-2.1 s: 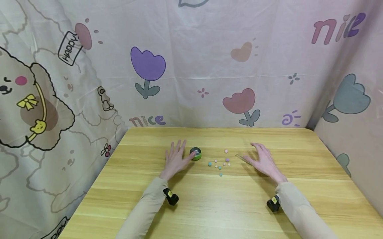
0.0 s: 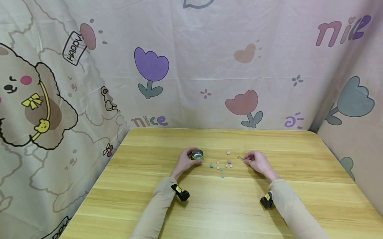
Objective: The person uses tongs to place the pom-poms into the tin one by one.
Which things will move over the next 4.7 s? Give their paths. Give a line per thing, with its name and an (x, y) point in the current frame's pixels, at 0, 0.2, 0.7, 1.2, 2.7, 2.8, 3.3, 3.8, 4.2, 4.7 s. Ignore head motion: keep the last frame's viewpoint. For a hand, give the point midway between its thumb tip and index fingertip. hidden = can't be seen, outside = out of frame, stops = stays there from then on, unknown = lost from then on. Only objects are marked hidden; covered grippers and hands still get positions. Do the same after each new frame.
small metal tongs: (244, 159) (244, 159) (245, 160) (241, 164) (238, 166) (238, 166) (238, 166) (234, 163) (228, 161) (221, 160)
pale yellow pom-pom: (231, 166) (231, 166) (231, 166) (231, 166) (232, 166) (232, 166) (231, 166) (227, 163) (221, 161) (214, 160)
right hand: (242, 161) (242, 161) (242, 162) (239, 166) (236, 169) (236, 169) (235, 168) (232, 166) (227, 164) (218, 162)

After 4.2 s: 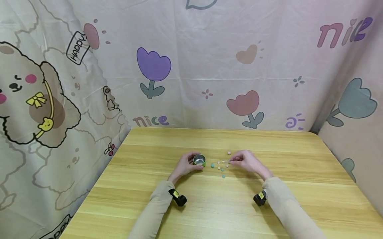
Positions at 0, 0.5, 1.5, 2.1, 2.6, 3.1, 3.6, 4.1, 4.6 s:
small metal tongs: (229, 161) (222, 160) (211, 157) (209, 157) (208, 157) (215, 158) (224, 162) (227, 165) (229, 168)
pale yellow pom-pom: (222, 161) (215, 160) (205, 157) (202, 157) hidden hidden hidden hidden hidden
right hand: (228, 164) (219, 162) (208, 159) (206, 159) (206, 159) (213, 161) (221, 165) (226, 169) (228, 172)

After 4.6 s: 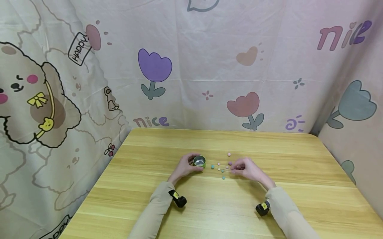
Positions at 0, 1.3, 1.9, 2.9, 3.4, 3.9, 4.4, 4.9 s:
small metal tongs: (229, 169) (231, 177) (231, 177) (230, 176) (226, 173) (223, 167) (218, 162) (213, 159)
small teal pom-pom: (223, 177) (223, 177) (224, 178) (223, 177) (220, 175) (216, 167) (210, 162) (207, 160)
right hand: (229, 173) (229, 179) (229, 179) (228, 179) (225, 174) (220, 169) (215, 165) (211, 162)

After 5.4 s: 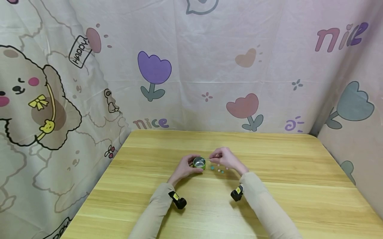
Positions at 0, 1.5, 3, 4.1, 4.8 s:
small metal tongs: (209, 159) (212, 160) (234, 163) (233, 167) (233, 168)
right hand: (206, 162) (210, 162) (231, 166) (233, 171) (232, 172)

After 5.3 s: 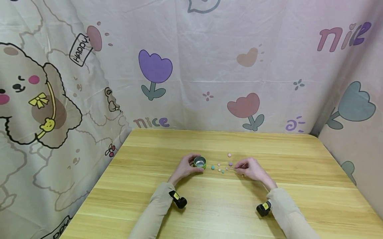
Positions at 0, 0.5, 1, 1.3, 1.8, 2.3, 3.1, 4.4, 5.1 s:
small metal tongs: (233, 169) (233, 167) (232, 166) (230, 166) (227, 164) (223, 163) (214, 161) (209, 159) (212, 160)
pale pink pom-pom: (227, 169) (227, 167) (225, 166) (223, 164) (221, 163) (217, 161) (207, 160) (203, 159) hidden
right hand: (233, 171) (232, 171) (232, 170) (230, 168) (227, 167) (222, 166) (213, 164) (207, 162) (211, 163)

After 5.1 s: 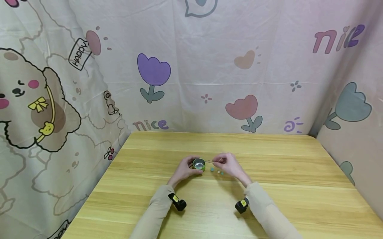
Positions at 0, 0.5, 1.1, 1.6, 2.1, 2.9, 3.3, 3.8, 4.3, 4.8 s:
small metal tongs: (211, 161) (217, 163) (226, 159) (233, 160) (237, 163) stops
right hand: (210, 164) (216, 165) (225, 163) (232, 163) (236, 165) stops

